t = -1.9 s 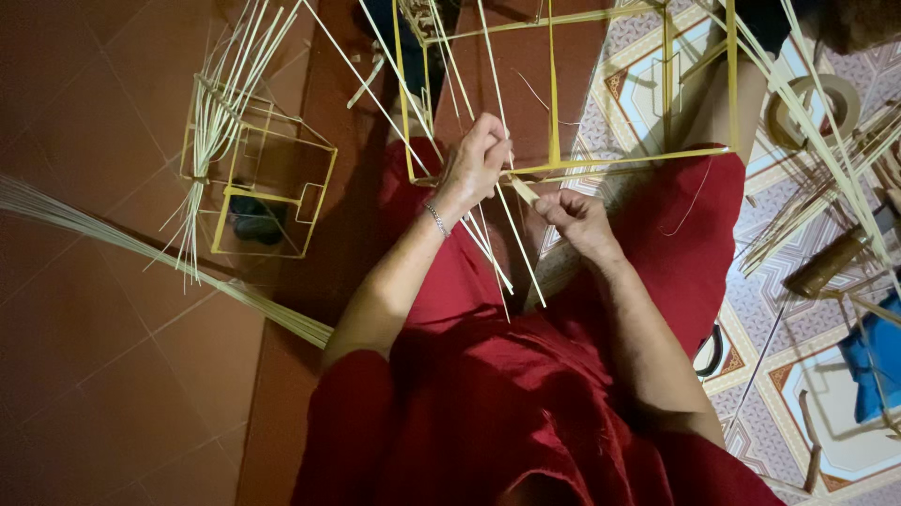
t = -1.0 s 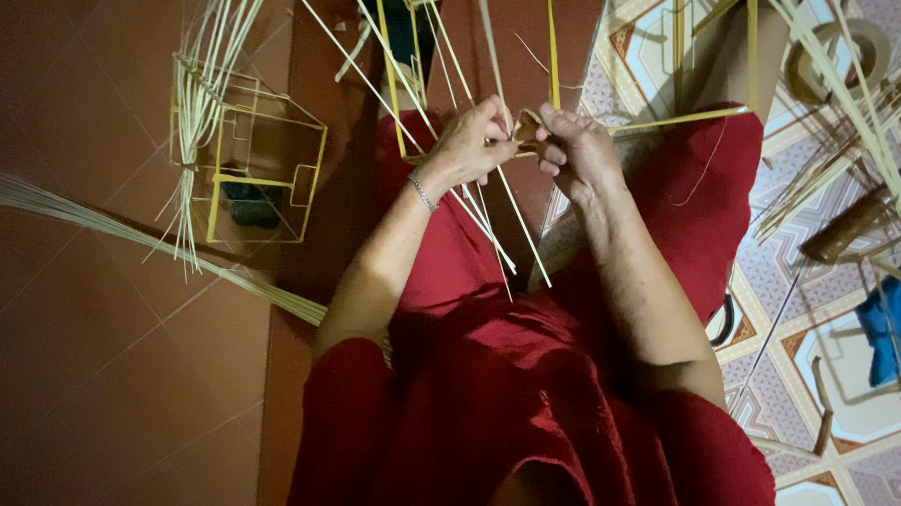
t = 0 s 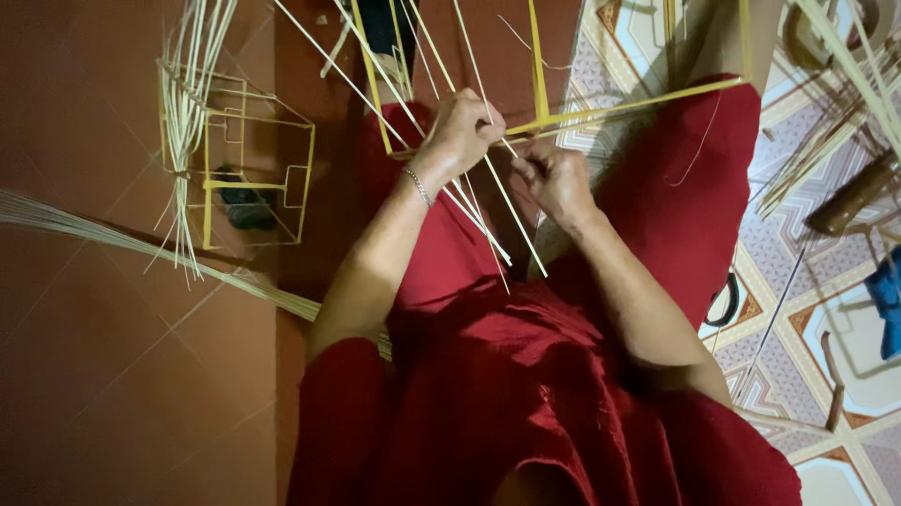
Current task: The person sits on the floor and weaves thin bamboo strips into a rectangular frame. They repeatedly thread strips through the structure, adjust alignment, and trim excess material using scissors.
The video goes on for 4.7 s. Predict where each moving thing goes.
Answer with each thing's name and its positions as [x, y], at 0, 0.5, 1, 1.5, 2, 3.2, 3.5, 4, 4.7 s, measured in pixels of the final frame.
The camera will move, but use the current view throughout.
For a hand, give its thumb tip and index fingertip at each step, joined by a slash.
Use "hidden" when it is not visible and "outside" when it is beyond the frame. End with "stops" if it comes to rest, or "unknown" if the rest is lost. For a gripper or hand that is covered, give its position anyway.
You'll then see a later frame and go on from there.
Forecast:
yellow rectangular wire frame: [556, 45] [558, 18] [558, 5] [551, 1] [551, 1] outside outside outside outside
thin bamboo stick: [453, 84] [466, 58] [457, 45] [451, 56] [435, 58] [441, 59] [451, 50] [406, 34] [425, 38]
short flat tan fibre strip: [518, 155] [509, 164] [514, 149] [519, 123] [512, 129] [512, 131] [498, 128] hidden hidden
left hand: [498, 124]/[502, 122] [502, 126]/[506, 124] [491, 138]/[513, 87] [511, 130]/[506, 113] [507, 128]/[509, 115] [510, 134]/[505, 99] [472, 118]/[452, 83] [498, 132]/[511, 118] [510, 128]/[507, 127]
right hand: [517, 162]/[521, 157] [507, 158]/[512, 158] [510, 166]/[509, 137] [527, 120]/[537, 114] [533, 108]/[536, 100] [534, 109]/[536, 100] [531, 102]/[531, 80] [590, 95]/[599, 86] [807, 104]/[806, 89]

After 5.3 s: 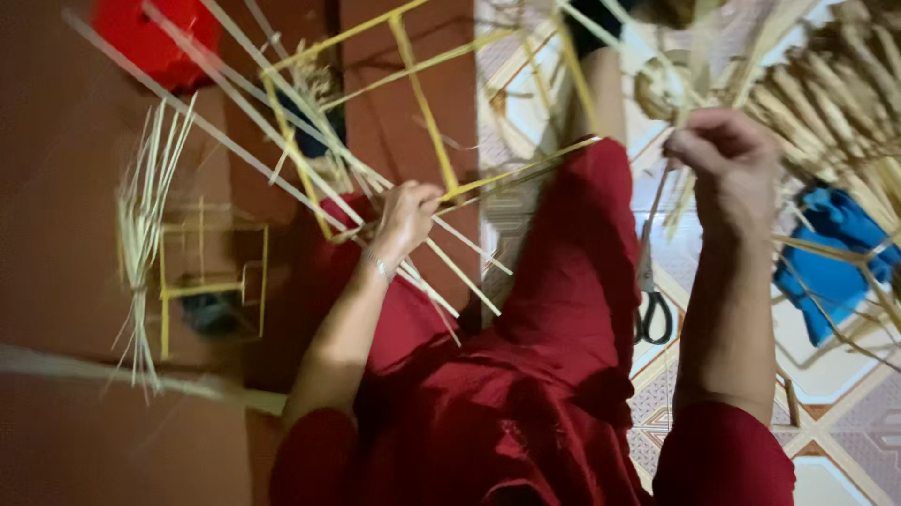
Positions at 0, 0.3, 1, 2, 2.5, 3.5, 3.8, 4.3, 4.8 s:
yellow rectangular wire frame: [429, 101] [433, 110] [436, 117] [439, 121] [469, 110] [448, 139] [451, 137] [453, 125] [455, 122]
thin bamboo stick: [321, 148] [348, 164] [365, 184] [365, 182] [384, 164] [358, 178] [360, 181] stops
thin bamboo stick: [655, 63] [606, 75] [396, 117] [393, 135] [404, 144] [394, 154] [401, 151] [402, 138] [406, 124]
long flat tan fibre strip: [788, 394] [788, 394] [788, 394] [788, 394] [853, 441] [587, 336] [562, 320] [553, 315] [553, 316]
left hand: [434, 202]/[439, 194] [434, 210]/[429, 189] [426, 200]/[419, 209] [442, 203]/[438, 212] [448, 210]/[446, 203] [438, 212]/[433, 210] [442, 213]/[437, 216] [450, 209]/[446, 211] [449, 209]/[446, 210]
right hand: [679, 142]/[685, 135] [643, 102]/[659, 103] [417, 164]/[419, 156] [751, 385]/[747, 389] [789, 382]/[802, 374] [508, 263]/[505, 271] [478, 251]/[473, 255] [459, 233]/[452, 237] [452, 226]/[447, 231]

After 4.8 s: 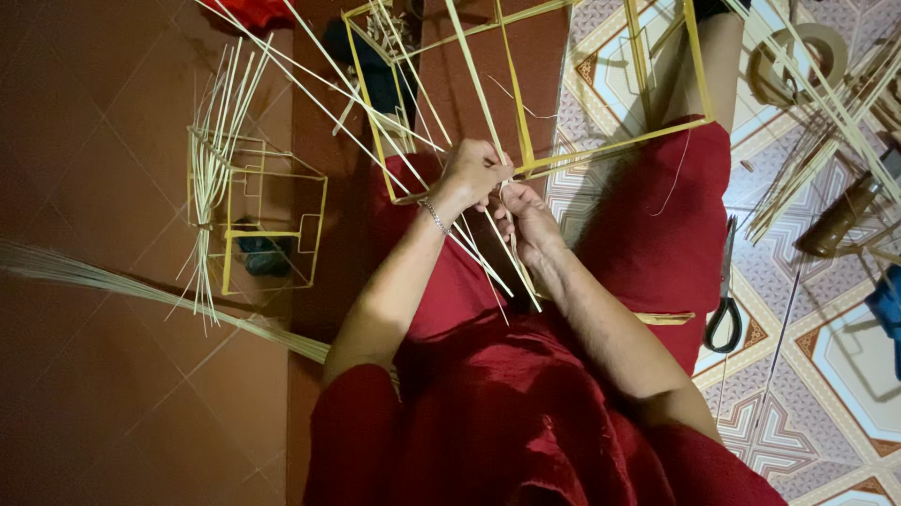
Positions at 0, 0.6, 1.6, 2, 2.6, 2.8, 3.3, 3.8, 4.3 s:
thin bamboo stick: [474, 70] [466, 71] [436, 36] [474, 27] [517, 56] [495, 46] [495, 26] [490, 62] [481, 72]
long flat tan fibre strip: [605, 295] [606, 291] [584, 115] [521, 124] [521, 100] [508, 92] [549, 7] [485, 112] [511, 141]
right hand: [507, 188]/[500, 192] [505, 197]/[501, 205] [499, 110]/[509, 93] [489, 77]/[498, 73] [526, 195]/[520, 189] [545, 163]/[546, 158] [517, 67]/[520, 33] [545, 153]/[542, 144] [545, 184]/[550, 182]

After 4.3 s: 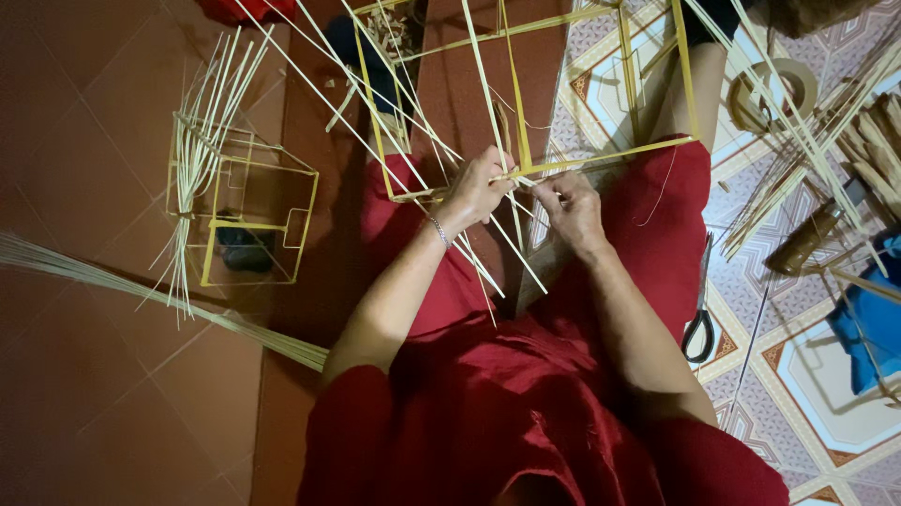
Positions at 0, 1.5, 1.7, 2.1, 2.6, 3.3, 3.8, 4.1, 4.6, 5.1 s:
yellow rectangular wire frame: [527, 76] [530, 70] [533, 67] [530, 70] [534, 71] [527, 87] [525, 83] [513, 85] [545, 84] [607, 111]
thin bamboo stick: [428, 126] [421, 120] [422, 119] [422, 130] [431, 134] [425, 127] [411, 116] [404, 116] [410, 110] [459, 116]
thin bamboo stick: [483, 77] [498, 64] [491, 60] [525, 50] [647, 29] [498, 16] outside [438, 10] [450, 3] [519, 9]
long flat tan fibre strip: [507, 148] [564, 194] [542, 148] [522, 133] [524, 123] hidden hidden hidden hidden hidden
short curved pale fibre strip: [341, 108] [341, 108] [341, 108] [341, 108] [341, 108] [341, 108] [341, 108] [341, 108] [341, 108] [354, 92]
left hand: [514, 179]/[507, 165] [513, 174]/[516, 168] [519, 181]/[513, 173] [513, 177]/[514, 163] [528, 179]/[529, 178] [537, 174]/[535, 171] [543, 166]/[536, 167] [496, 166]/[498, 148] [350, 140]/[341, 126] [362, 132]/[350, 120]
right hand: [537, 193]/[542, 191] [550, 156]/[550, 180] [550, 89]/[536, 112] [515, 35]/[500, 57] [560, 24]/[546, 30] [547, 188]/[549, 190] [561, 187]/[569, 189] [552, 185]/[551, 168] [594, 224]/[588, 203] [639, 235]/[629, 228]

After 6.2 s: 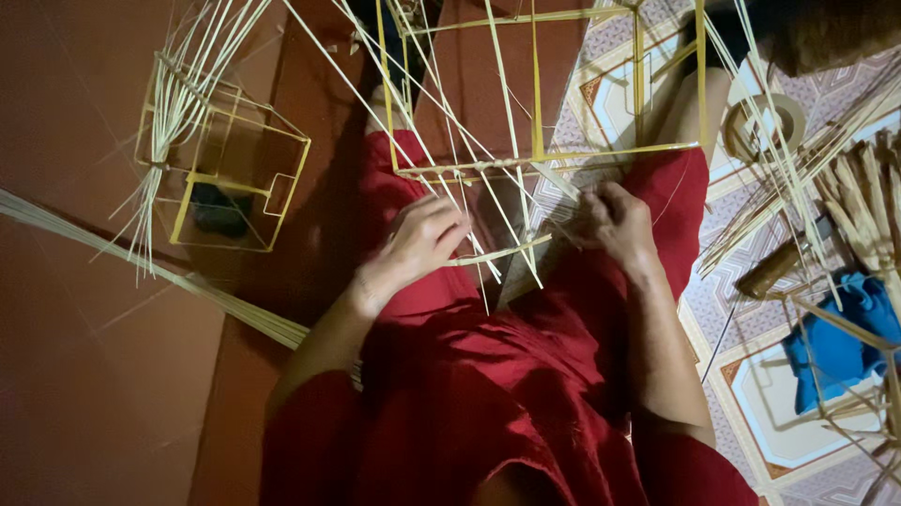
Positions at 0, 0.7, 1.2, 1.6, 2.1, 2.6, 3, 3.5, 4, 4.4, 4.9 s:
yellow rectangular wire frame: [543, 67] [551, 54] [540, 54] [550, 53] [549, 47] [541, 52] [557, 63] [542, 71] [565, 60] stops
thin bamboo stick: [434, 98] [437, 90] [433, 79] [436, 77] [435, 72] [431, 76] [441, 86] [427, 51] [433, 51] [434, 59] [443, 55]
thin bamboo stick: [504, 84] [506, 46] [499, 40] [502, 35] [500, 28] [493, 29] [510, 47] [508, 17] [532, 8] [527, 9] [522, 7]
long flat tan fibre strip: [560, 183] [650, 89] [571, 110] [551, 173] [604, 70] [543, 130] [552, 183] [523, 196] stops
left hand: [467, 228]/[463, 226] [537, 152]/[556, 135] [530, 150]/[550, 145] [541, 160]/[553, 130] [547, 155]/[555, 138] [535, 149]/[539, 160] [537, 172]/[548, 161] [529, 164]/[532, 168] [537, 168]/[544, 163] stops
right hand: [588, 192]/[586, 192] [698, 66]/[676, 51] [589, 150]/[588, 144] [560, 185]/[582, 195] [631, 64]/[600, 62] [568, 172]/[578, 151] [547, 187]/[554, 186] [647, 213]/[645, 216] [705, 259]/[709, 266] [732, 227]/[747, 214] [738, 220]/[752, 199]

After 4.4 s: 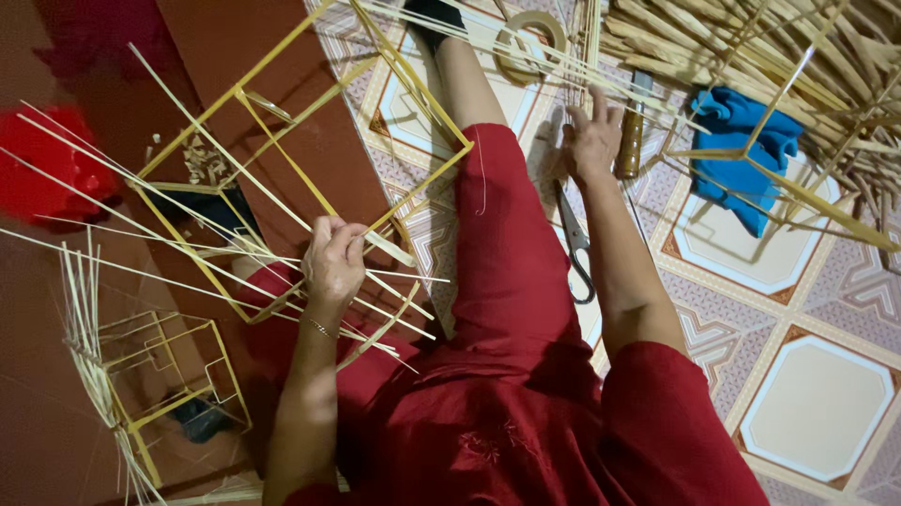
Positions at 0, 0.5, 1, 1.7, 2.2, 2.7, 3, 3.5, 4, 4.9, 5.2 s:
yellow rectangular wire frame: [303, 152] [299, 151] [301, 149] [291, 153] [291, 153] [291, 153] [291, 153] [291, 153] [282, 164] [277, 195] [291, 174]
thin bamboo stick: [232, 155] [229, 156] [226, 156] [220, 168] stops
thin bamboo stick: hidden [516, 45] [465, 76] [355, 210] [297, 214] [284, 197] [333, 196] [411, 157] hidden hidden hidden
thin bamboo stick: hidden hidden hidden hidden [483, 41] [489, 29] [489, 30] [468, 38] [437, 115] [317, 210] [316, 172]
long flat tan fibre strip: [390, 249] [392, 246] [398, 242] [396, 243] [394, 243] [394, 243] [394, 243] [394, 243] [394, 243] [397, 236] [395, 231]
left hand: [361, 236]/[362, 229] [362, 239]/[364, 231] [366, 234]/[363, 224] [391, 234]/[399, 230] [353, 238]/[362, 230] [365, 233]/[376, 227] [374, 222]/[386, 209] [447, 187]/[450, 175] [441, 220]/[419, 186] [287, 233]/[289, 219] [332, 213]/[343, 212]
right hand: [572, 130]/[573, 112] [572, 121]/[567, 97] [563, 158]/[563, 142] [436, 244]/[432, 239] [590, 83]/[587, 58] [573, 64]/[572, 59] [573, 71]/[573, 63] [551, 177]/[547, 172] [523, 238]/[516, 226] [392, 264]/[400, 261] [399, 250]/[408, 262]

